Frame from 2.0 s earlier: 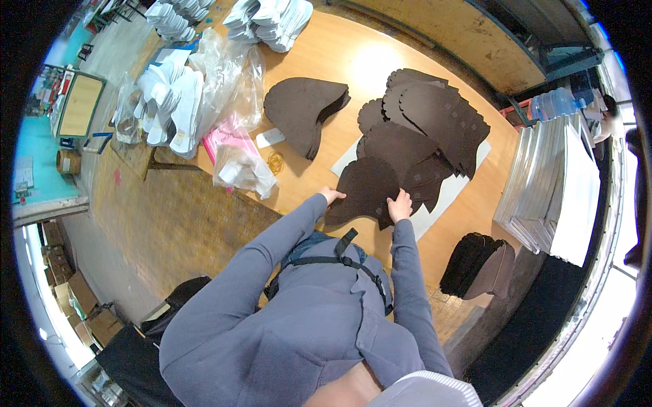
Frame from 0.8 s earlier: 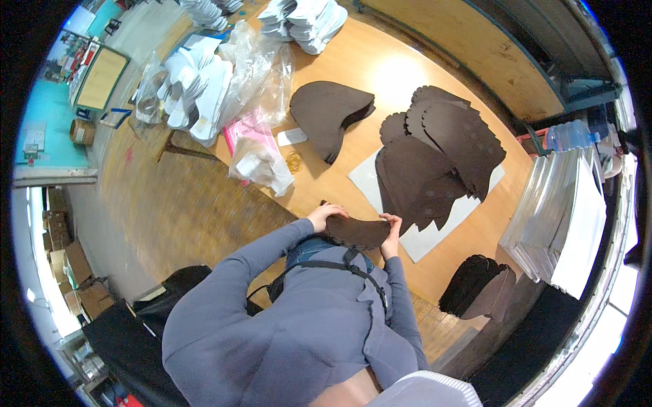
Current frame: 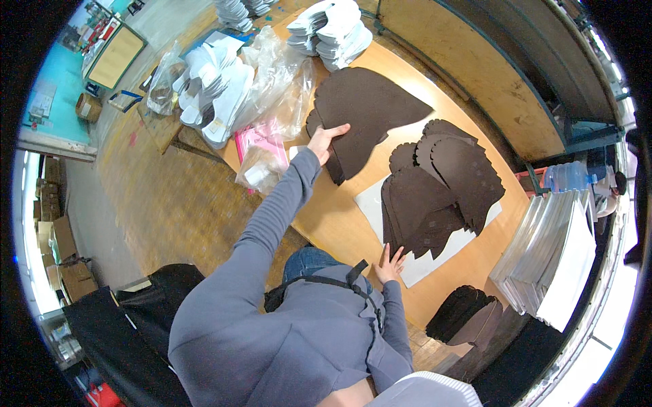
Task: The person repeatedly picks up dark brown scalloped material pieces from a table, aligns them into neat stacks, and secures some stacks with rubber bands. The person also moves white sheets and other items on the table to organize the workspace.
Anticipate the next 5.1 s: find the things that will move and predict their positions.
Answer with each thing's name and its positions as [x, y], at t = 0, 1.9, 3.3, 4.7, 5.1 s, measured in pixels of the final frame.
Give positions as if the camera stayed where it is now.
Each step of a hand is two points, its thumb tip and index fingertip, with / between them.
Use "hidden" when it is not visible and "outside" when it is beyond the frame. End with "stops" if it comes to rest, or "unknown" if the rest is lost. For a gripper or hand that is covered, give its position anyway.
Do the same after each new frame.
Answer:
yellow rubber band: hidden hidden [304, 165] [302, 136] [327, 160]
left hand: [344, 128]/[340, 122] [318, 217]/[318, 211] [305, 167]/[310, 162] [285, 112]/[283, 106] [325, 154]/[333, 155]
right hand: [372, 264]/[387, 243] [376, 273]/[373, 267] [307, 165]/[307, 163] [339, 146]/[352, 141] [343, 151]/[332, 143]

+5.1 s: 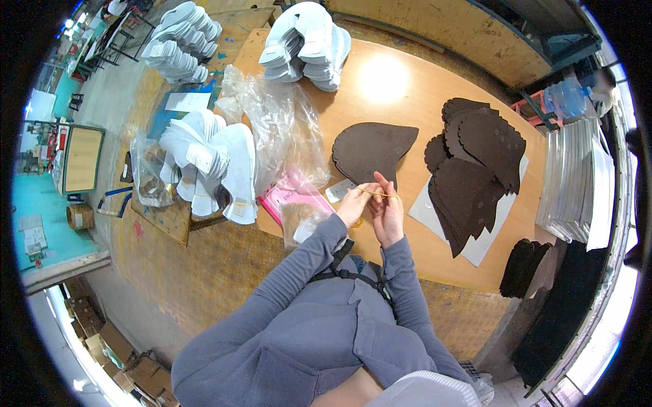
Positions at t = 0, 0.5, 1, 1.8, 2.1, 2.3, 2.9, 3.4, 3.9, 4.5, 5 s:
thick stack of brown scalloped pieces: [371, 150] [371, 150] [371, 150] [374, 162] [372, 164] [371, 166] [370, 182] [364, 168] [394, 224] [467, 277] [553, 299]
yellow rubber band: [378, 194] [378, 199] [369, 202] [373, 161] [371, 163] [367, 167] [359, 183] [355, 168] [374, 245] [454, 283] [559, 290]
left hand: [373, 190]/[377, 184] [373, 196]/[363, 178] [350, 191]/[325, 180] [347, 121]/[344, 132] [347, 130]/[347, 141] [345, 133]/[346, 144] [340, 147]/[344, 153] [331, 149]/[332, 155] [349, 192]/[350, 189] [457, 265]/[465, 246] [560, 300]/[568, 264]
right hand: [393, 183]/[375, 176] [394, 196]/[390, 184] [397, 209]/[393, 205] [424, 136]/[417, 149] [421, 131]/[413, 144] [423, 132]/[413, 145] [415, 161]/[402, 158] [383, 154]/[396, 144] [425, 241]/[417, 223] [477, 301]/[473, 278] [557, 317]/[553, 299]

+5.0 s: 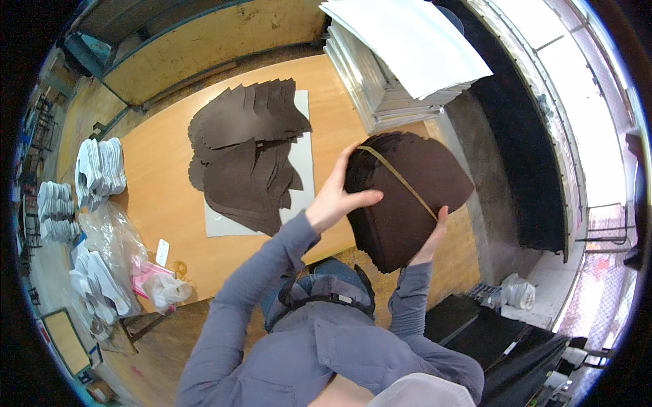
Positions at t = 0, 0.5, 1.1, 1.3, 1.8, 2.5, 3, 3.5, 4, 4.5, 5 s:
thick stack of brown scalloped pieces: [403, 196] [410, 171] [410, 162] stops
yellow rubber band: [401, 178] [418, 153] stops
white sheet: [229, 224] [229, 224] [229, 224] [229, 224] [288, 217] [251, 253] [249, 263] stops
small stack of brown scalloped pieces: [240, 185] [240, 185] [240, 185] [240, 185] [245, 190] [280, 215] [283, 214] [296, 220] [288, 212] [300, 214] [291, 194]
brown scalloped piece: hidden hidden hidden hidden hidden hidden hidden hidden hidden [304, 141] [328, 143]
small stack of brown scalloped pieces: hidden hidden [196, 176] [196, 176] [188, 184] [220, 217] [229, 214] stops
fanned pile of brown scalloped pieces: [248, 115] [248, 115] [248, 115] [248, 115] [236, 120] [243, 148] stops
left hand: [380, 197]/[360, 144] [396, 144]/[389, 139] [268, 247]/[272, 249] [234, 248]/[237, 247] [218, 221]/[213, 223] [248, 246]/[243, 242] [265, 229]/[249, 214] [273, 234]/[263, 230] [281, 241]/[269, 240] [255, 188]/[257, 163] [286, 227]/[268, 192]
right hand: [448, 207]/[423, 192] [441, 171]/[427, 168] [385, 185]/[386, 175] [323, 216]/[324, 207] [313, 212]/[309, 201] [332, 210]/[335, 202] [302, 214]/[305, 212] [317, 221]/[323, 214] [307, 211]/[314, 193] [339, 168]/[334, 148] [331, 200]/[320, 177]

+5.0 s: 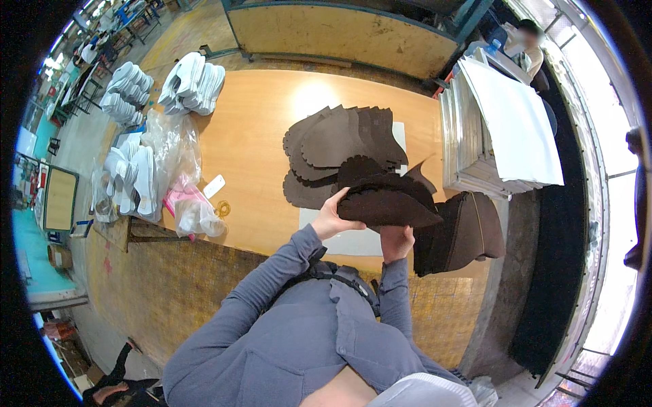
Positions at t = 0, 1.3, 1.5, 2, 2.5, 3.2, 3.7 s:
small stack of brown scalloped pieces: [387, 206] [352, 229] [344, 238] [335, 224] [267, 224] [263, 228] [263, 228]
small stack of brown scalloped pieces: [362, 171] [362, 171] [362, 171] [362, 171] [366, 189] [362, 194] [341, 206]
left hand: [363, 229]/[361, 193] [341, 228]/[340, 221] [330, 237]/[331, 227] [324, 233]/[321, 215] [255, 232]/[246, 225] [345, 211]/[337, 205] [313, 237]/[313, 237]
right hand: [407, 228]/[405, 204] [372, 240]/[378, 219] [365, 245]/[367, 233] [355, 237]/[360, 224] [381, 211]/[390, 212] [361, 240]/[363, 237] [414, 183]/[427, 178]

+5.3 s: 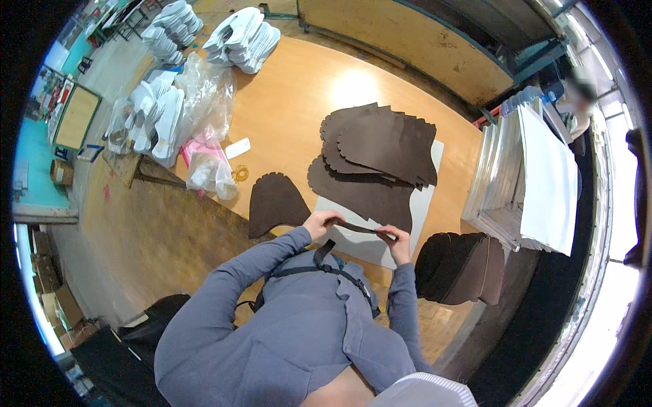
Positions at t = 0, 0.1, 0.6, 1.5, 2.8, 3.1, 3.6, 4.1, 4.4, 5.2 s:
small stack of brown scalloped pieces: [361, 229] [360, 231] [365, 239] [376, 244] [282, 201] [282, 199] stops
left hand: [337, 226]/[346, 221] [333, 224]/[341, 220] [346, 233]/[356, 224] [359, 228]/[372, 225] [270, 213]/[258, 200] [265, 211]/[253, 196] [276, 229]/[266, 193] [284, 218]/[275, 188] [328, 205]/[328, 209] [356, 203]/[354, 205]
right hand: [381, 236]/[381, 228] [377, 241]/[378, 233] [386, 244]/[388, 238] [381, 254]/[387, 248] [324, 226]/[322, 210] [334, 234]/[332, 225] [367, 231]/[367, 225] [405, 210]/[416, 209] [387, 215]/[391, 217] [405, 218]/[391, 214]

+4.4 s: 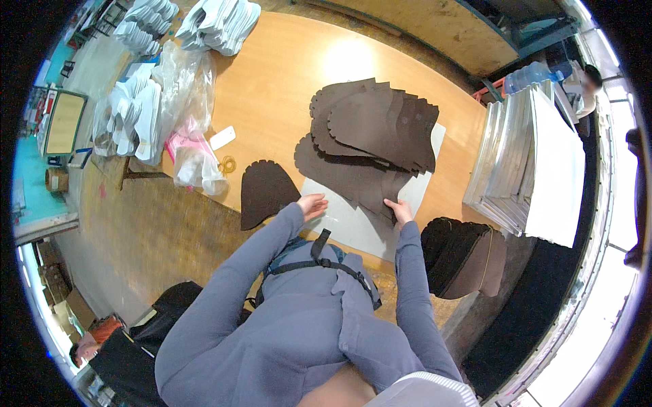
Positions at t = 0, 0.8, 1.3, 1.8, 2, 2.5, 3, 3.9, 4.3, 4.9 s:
small stack of brown scalloped pieces: [351, 180] [351, 186] [397, 190] [377, 231] [364, 221] [361, 214] [366, 232] [360, 242] [311, 191] [268, 190]
left hand: [322, 193]/[322, 196] [351, 193]/[348, 194] [362, 209]/[365, 200] [347, 215]/[361, 204] [335, 204]/[351, 195] [334, 204]/[346, 195] [344, 217]/[348, 213] [342, 221]/[354, 219] [301, 201]/[292, 184] [257, 200]/[242, 186]
right hand: [384, 200]/[388, 201] [403, 205]/[388, 200] [420, 219]/[456, 206] [395, 234]/[405, 218] [384, 226]/[391, 211] [376, 226]/[382, 216] [387, 233]/[388, 228] [388, 236]/[383, 236] [347, 210]/[349, 199] [307, 208]/[307, 192]

